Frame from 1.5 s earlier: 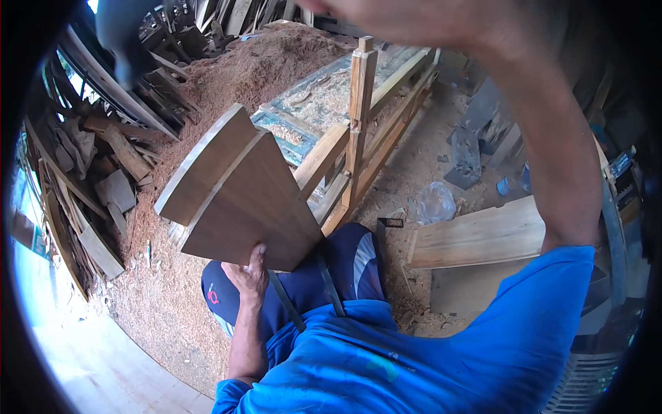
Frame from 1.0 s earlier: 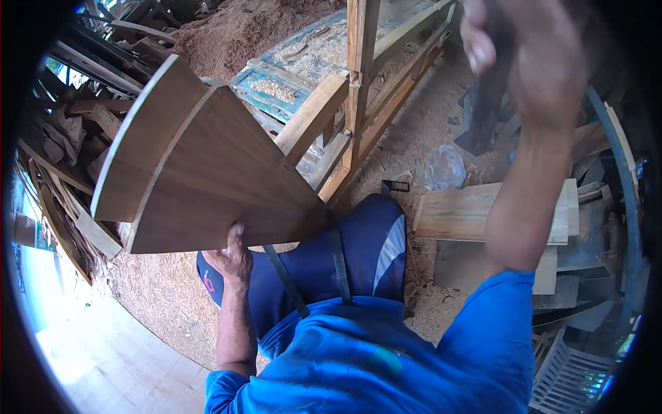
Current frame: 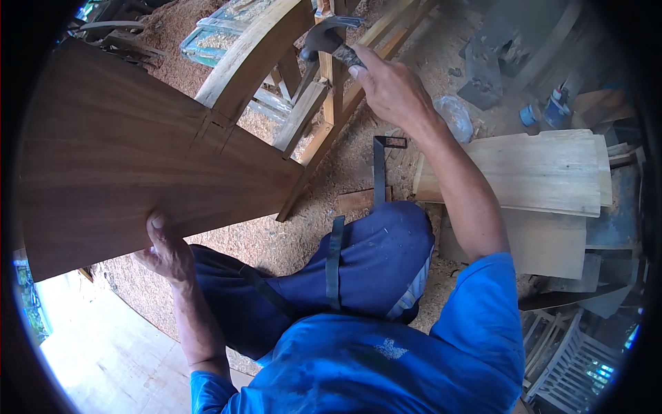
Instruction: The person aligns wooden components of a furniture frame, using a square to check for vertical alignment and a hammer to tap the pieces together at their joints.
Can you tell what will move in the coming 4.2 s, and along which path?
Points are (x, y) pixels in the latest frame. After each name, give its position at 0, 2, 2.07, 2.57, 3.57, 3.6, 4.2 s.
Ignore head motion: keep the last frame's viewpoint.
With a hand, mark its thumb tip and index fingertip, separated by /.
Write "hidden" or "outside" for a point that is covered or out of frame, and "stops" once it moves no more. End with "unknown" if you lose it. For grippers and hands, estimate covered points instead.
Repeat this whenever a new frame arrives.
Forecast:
claw hammer: (345, 54) (349, 163) (336, 159) (323, 153) (432, 36) (437, 37) (274, 284)
wide wooden panel with tenon: (145, 166) (171, 161) (173, 161) (173, 172) (150, 133) (150, 133) (160, 132)
left hand: (167, 208)/(144, 201) (152, 188)/(137, 187) (150, 192)/(136, 190) (111, 211)/(112, 196) (99, 295)/(70, 213) (91, 322)/(53, 223) (54, 179)/(64, 136)
right hand: (360, 70)/(357, 49) (347, 156)/(342, 160) (334, 154)/(330, 159) (316, 151)/(317, 155) (429, 52)/(428, 35) (434, 50)/(432, 35) (309, 284)/(287, 257)

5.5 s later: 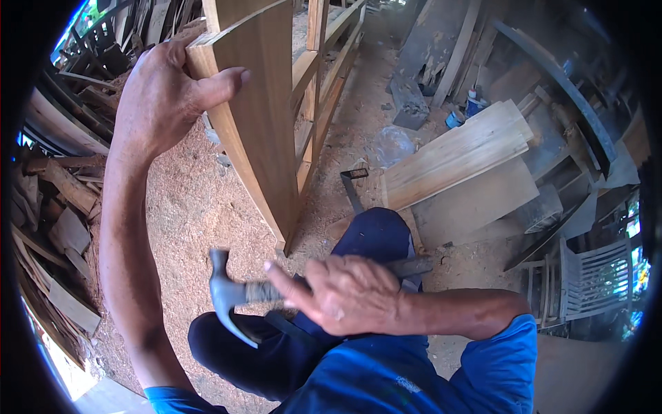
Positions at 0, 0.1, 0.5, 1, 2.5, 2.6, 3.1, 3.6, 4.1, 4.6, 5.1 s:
claw hammer: (269, 291) (261, 333) (285, 275) (283, 240) (339, 144) (336, 148) (331, 182) (337, 182) (345, 159) (226, 306) (292, 80)
wide wooden panel with tenon: (259, 119) (258, 119) (274, 112) (274, 98) (230, 127) (222, 130) (227, 138) (202, 137) (218, 105) (262, 90) (276, 65)
left hand: (245, 78)/(218, 62) (243, 78)/(216, 62) (267, 66)/(232, 58) (268, 61)/(243, 46) (156, 60)/(142, 71) (139, 70)/(129, 79) (154, 56)/(134, 70) (113, 75)/(109, 81) (255, 152)/(236, 145) (286, 147)/(257, 133) (277, 140)/(249, 134)
right hand: (298, 297)/(275, 263) (291, 319)/(255, 309) (304, 297)/(272, 275) (305, 255)/(295, 213) (350, 154)/(349, 145) (347, 155)/(346, 149) (338, 187)/(326, 178) (350, 189)/(339, 165) (375, 176)/(352, 137) (272, 217)/(195, 184) (361, 116)/(306, 66)

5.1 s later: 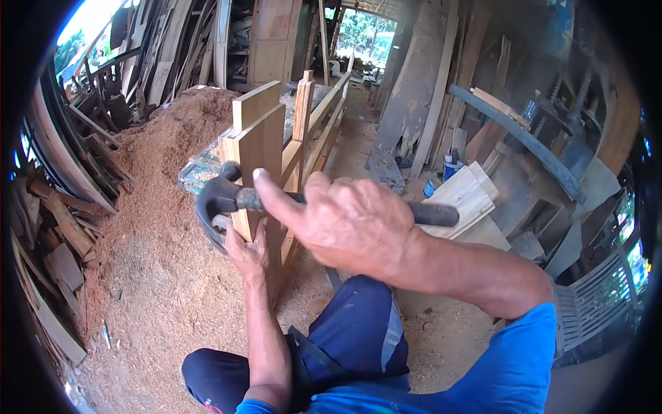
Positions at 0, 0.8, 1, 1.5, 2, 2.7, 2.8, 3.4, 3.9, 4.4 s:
claw hammer: (253, 199) (251, 285) (274, 200) (357, 241) (340, 289) (275, 320) (273, 315) (274, 308) (298, 323) (356, 309)
wide wooden panel with tenon: (261, 155) (264, 163) (272, 151) (248, 176) (210, 186) (202, 195) (205, 197) (197, 193) (205, 190) (191, 207)
left hand: (260, 226)/(237, 219) (272, 211)/(255, 216) (279, 202)/(258, 207) (262, 203)/(244, 200) (234, 196)/(214, 192) (225, 194)/(205, 189) (229, 198)/(206, 191) (216, 195)/(204, 191) (229, 195)/(210, 188) (276, 137)/(272, 122)
right hand: (305, 223)/(263, 188) (286, 258)/(249, 231) (309, 211)/(279, 180) (370, 248)/(371, 227) (362, 308)/(358, 301) (285, 325)/(289, 325) (282, 321)/(283, 321) (285, 315)/(282, 308) (306, 326)/(307, 320) (361, 319)/(364, 319)

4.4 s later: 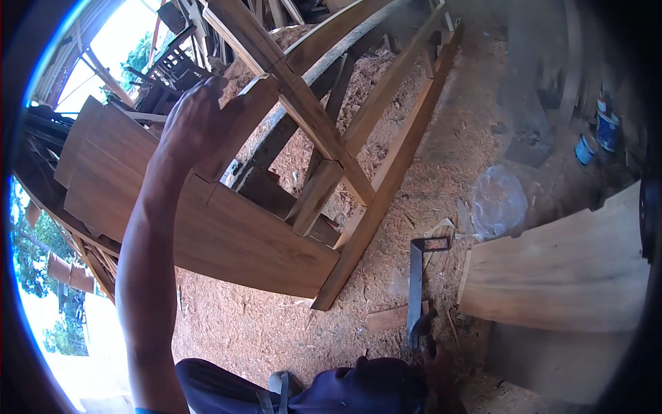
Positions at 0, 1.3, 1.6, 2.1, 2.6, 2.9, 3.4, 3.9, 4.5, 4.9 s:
claw hammer: (426, 333) hidden hidden (454, 239) (252, 88) (243, 76) (396, 55) (305, 335) (233, 343) (225, 312)
wide wooden panel with tenon: (202, 223) (202, 223) (202, 223) (222, 196) (231, 197) (229, 209) (195, 207) (187, 222) (181, 213) (181, 213)
left hand: (240, 103)/(227, 80) (287, 82)/(288, 95) (234, 97)/(219, 71) (107, 141)/(112, 113) (111, 153)/(95, 127) (108, 164)/(86, 135) (85, 178)/(84, 120) (77, 158)/(105, 142) (156, 14)/(162, 2) outside
right hand: (424, 351)/(431, 347) (450, 312)/(454, 310) (454, 314)/(458, 313) (450, 264)/(463, 250) (283, 100)/(282, 49) (268, 89)/(268, 40) (384, 95)/(396, 64) (322, 346)/(333, 326) (247, 357)/(255, 342) (238, 333)/(247, 314)

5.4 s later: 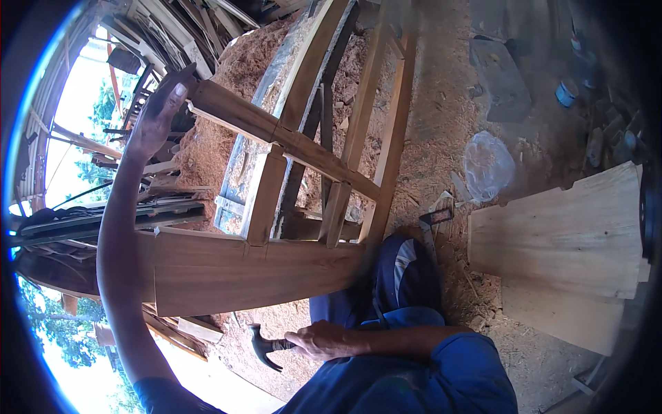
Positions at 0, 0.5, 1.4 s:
left hand: (186, 84)/(192, 67) (165, 68)/(190, 74) (175, 78)/(182, 80)
right hand: (295, 350)/(296, 337) (297, 357)/(294, 342) (309, 353)/(297, 339)

